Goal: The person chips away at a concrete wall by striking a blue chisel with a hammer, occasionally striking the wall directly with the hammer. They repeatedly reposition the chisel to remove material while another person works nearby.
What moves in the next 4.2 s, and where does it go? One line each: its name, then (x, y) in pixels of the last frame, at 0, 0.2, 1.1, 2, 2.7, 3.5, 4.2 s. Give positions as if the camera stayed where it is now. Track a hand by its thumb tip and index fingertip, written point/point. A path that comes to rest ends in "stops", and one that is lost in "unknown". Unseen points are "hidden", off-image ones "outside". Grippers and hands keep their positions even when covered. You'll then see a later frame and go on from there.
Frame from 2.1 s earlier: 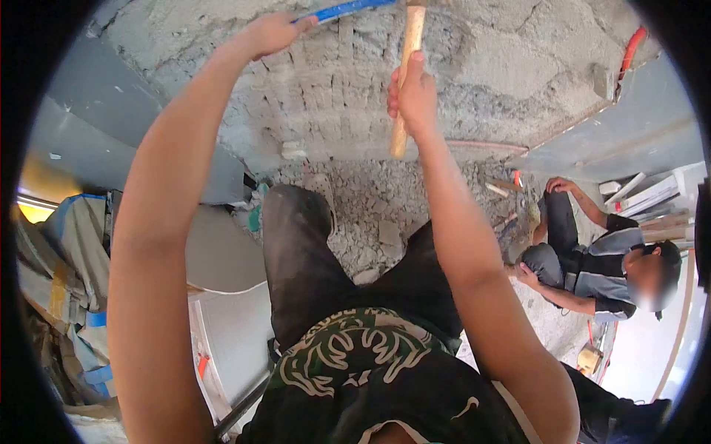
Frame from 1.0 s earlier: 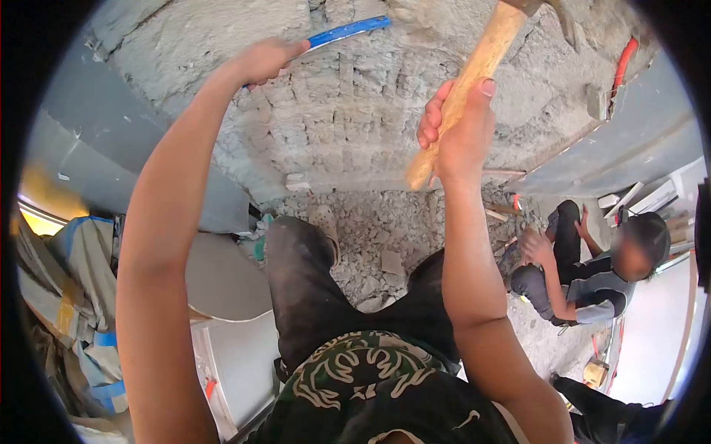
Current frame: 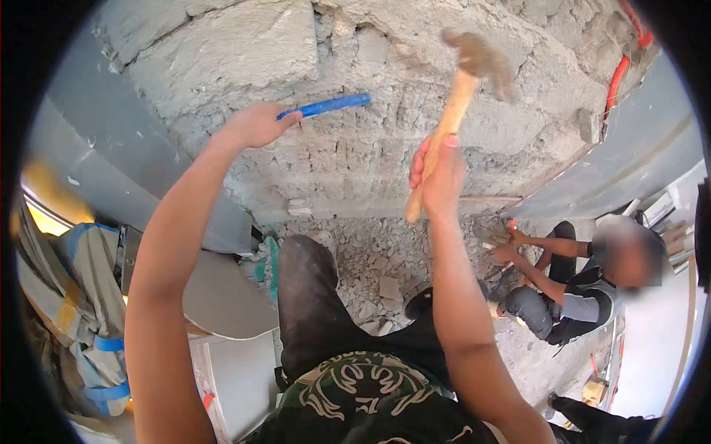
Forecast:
blue-handled chisel: (327, 105) (345, 73) (351, 72) (341, 77) (341, 76) (326, 99) (334, 69)
claw hammer with light wooden handle: (454, 113) (480, 104) (455, 121) (408, 125) (446, 117) (414, 148) (448, 74)
left hand: (300, 112)/(274, 122) (311, 83)/(282, 108) (323, 78)/(299, 85) (319, 82)/(293, 88) (318, 78)/(294, 84) (304, 106)/(280, 109) (308, 81)/(285, 98)
right hand: (451, 130)/(420, 152) (492, 120)/(438, 134) (456, 138)/(416, 155) (410, 124)/(391, 150) (457, 136)/(413, 140) (418, 160)/(392, 183) (449, 96)/(412, 116)

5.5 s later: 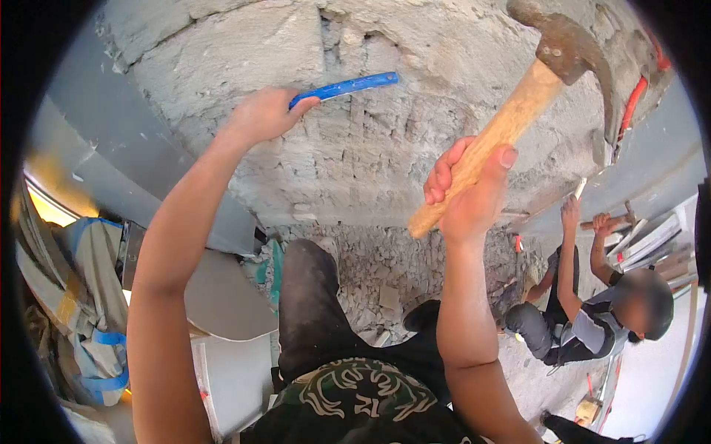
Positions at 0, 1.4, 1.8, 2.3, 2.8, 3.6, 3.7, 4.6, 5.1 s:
blue-handled chisel: (344, 87) (353, 75) (350, 77) (347, 77) (340, 88) (344, 85) (344, 84) (341, 88) (334, 108)
claw hammer with light wooden handle: (509, 122) (471, 142) (431, 152) (419, 141) (418, 145) (533, 165) (510, 159) (419, 156) (392, 166)
left hand: (318, 97)/(292, 108) (326, 78)/(295, 74) (323, 75)/(294, 69) (320, 78)/(289, 80) (319, 92)/(291, 98) (318, 90)/(291, 85) (320, 90)/(293, 85) (317, 98)/(292, 98) (315, 114)/(289, 114)
right hand: (522, 150)/(452, 153) (480, 155)/(430, 163) (433, 146)/(404, 173) (421, 136)/(399, 169) (420, 136)/(401, 171) (536, 190)/(461, 159) (498, 182)/(440, 157) (423, 163)/(395, 185) (398, 160)/(379, 186)

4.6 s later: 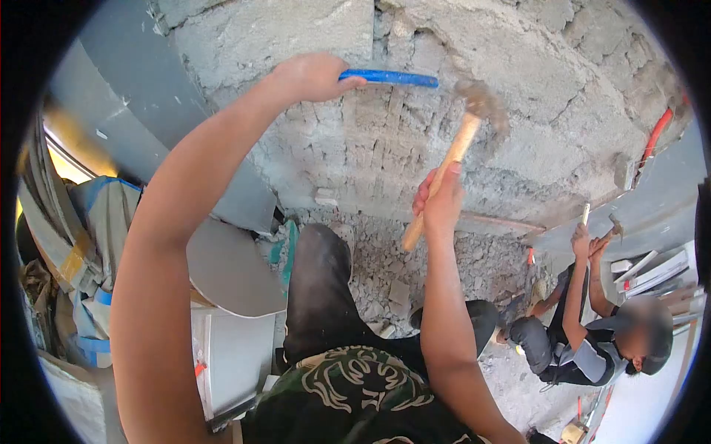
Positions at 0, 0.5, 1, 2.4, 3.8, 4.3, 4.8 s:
blue-handled chisel: (387, 77) (378, 96) (382, 169) (367, 113) (413, 237) (460, 170) (409, 223)
claw hammer with light wooden handle: (455, 153) (427, 160) (489, 266) (462, 140) (481, 270) (520, 277) (503, 327)
left hand: (363, 83)/(336, 79) (358, 98)/(331, 95) (365, 201)/(350, 201) (355, 139)/(349, 160) (396, 252)/(377, 254) (435, 185)/(414, 180) (391, 239)/(377, 232)
right hand: (459, 161)/(428, 178) (435, 154)/(412, 178) (456, 243)/(456, 254) (402, 134)/(408, 139) (470, 279)/(473, 290) (509, 294)/(492, 301) (490, 303)/(487, 310)

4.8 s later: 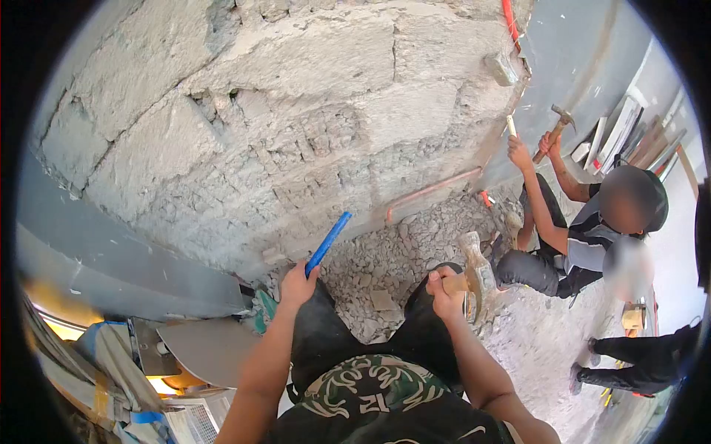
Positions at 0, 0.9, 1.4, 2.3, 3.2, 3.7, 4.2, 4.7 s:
blue-handled chisel: (327, 243) (300, 205) (284, 151) (270, 136) (273, 140) (273, 140) (270, 145) (306, 182)
claw hammer with light wooden handle: (458, 284) (414, 298) (395, 243) (367, 119) (375, 136) (352, 143) (344, 172) (381, 196)
left hand: (317, 265)/(306, 265) (288, 236)/(275, 237) (267, 180)/(258, 180) (255, 157)/(248, 183) (264, 165)/(264, 189) (264, 168)/(265, 192) (260, 169)/(262, 192) (293, 210)/(285, 218)
right hand: (430, 270)/(433, 278) (400, 297)/(408, 293) (362, 247)/(368, 252) (357, 138)/(330, 138) (379, 147)/(357, 163) (346, 153)/(342, 178) (342, 175)/(342, 197) (376, 208)/(367, 215)

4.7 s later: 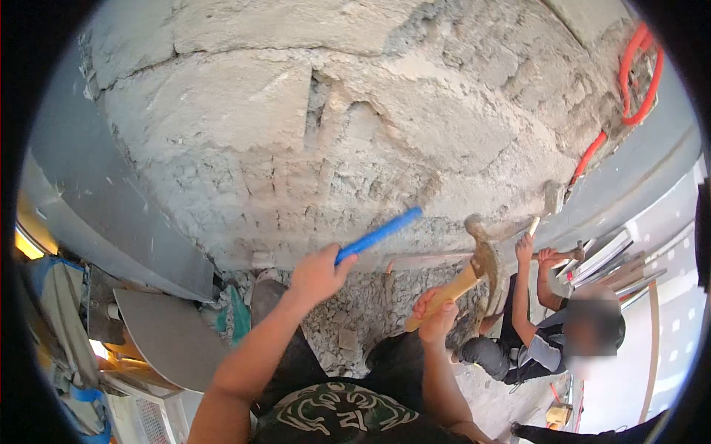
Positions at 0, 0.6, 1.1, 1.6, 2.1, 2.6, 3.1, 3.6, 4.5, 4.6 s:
blue-handled chisel: (378, 235) (398, 194) (396, 191) (397, 191) (397, 191) (397, 191) (394, 229) (363, 197) (358, 190) (359, 191)
claw hammer with light wooden handle: (454, 289) (479, 290) (524, 299) (508, 261) (472, 242) (435, 236) (480, 271) (470, 282) (437, 262) (393, 236)
left hand: (355, 258)/(337, 258) (377, 215)/(352, 222) (379, 216)/(360, 227) (382, 218)/(363, 230) (383, 218)/(365, 229) (381, 218)/(363, 233) (376, 252)/(357, 255) (348, 223)/(330, 231) (339, 218)/(318, 225) (340, 217)/(319, 225)
right hand: (454, 301)/(427, 294) (480, 303)/(448, 301) (514, 303)/(475, 274) (500, 261)/(462, 258) (467, 251)/(443, 253) (433, 239)/(413, 255) (471, 276)/(449, 270) (437, 269)/(440, 281) (411, 247)/(405, 253) (375, 237)/(377, 252)

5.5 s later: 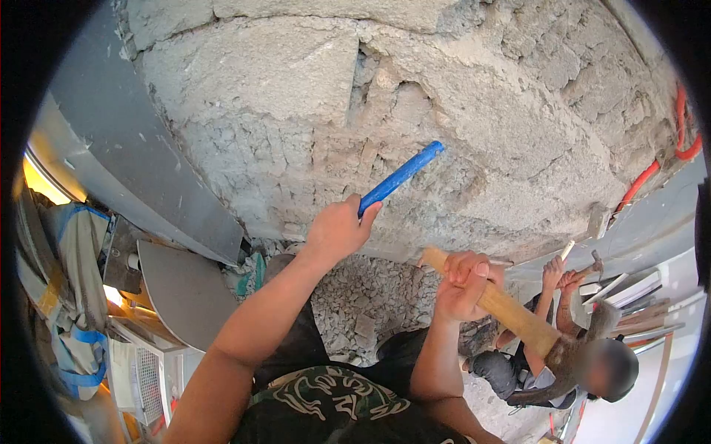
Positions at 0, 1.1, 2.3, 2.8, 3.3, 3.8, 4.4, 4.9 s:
blue-handled chisel: (399, 176) (401, 176) (404, 176) (397, 236) (387, 176) (382, 170) stops
claw hammer with light wooden handle: (512, 315) (538, 305) (476, 230) (444, 270) (456, 250) (527, 243) (517, 177) (535, 184)
left hand: (376, 203)/(354, 209) (380, 203)/(359, 214) (387, 206)/(367, 220) (376, 258)/(358, 261) (364, 204)/(348, 209) (365, 198)/(349, 213) (365, 191)/(349, 209) (367, 190)/(347, 211)
right hand: (472, 268)/(473, 259) (502, 258)/(505, 259) (449, 226)/(447, 235) (424, 282)/(425, 293) (433, 256)/(426, 272) (519, 263)/(462, 226) (484, 197)/(460, 204) (518, 229)/(472, 221)

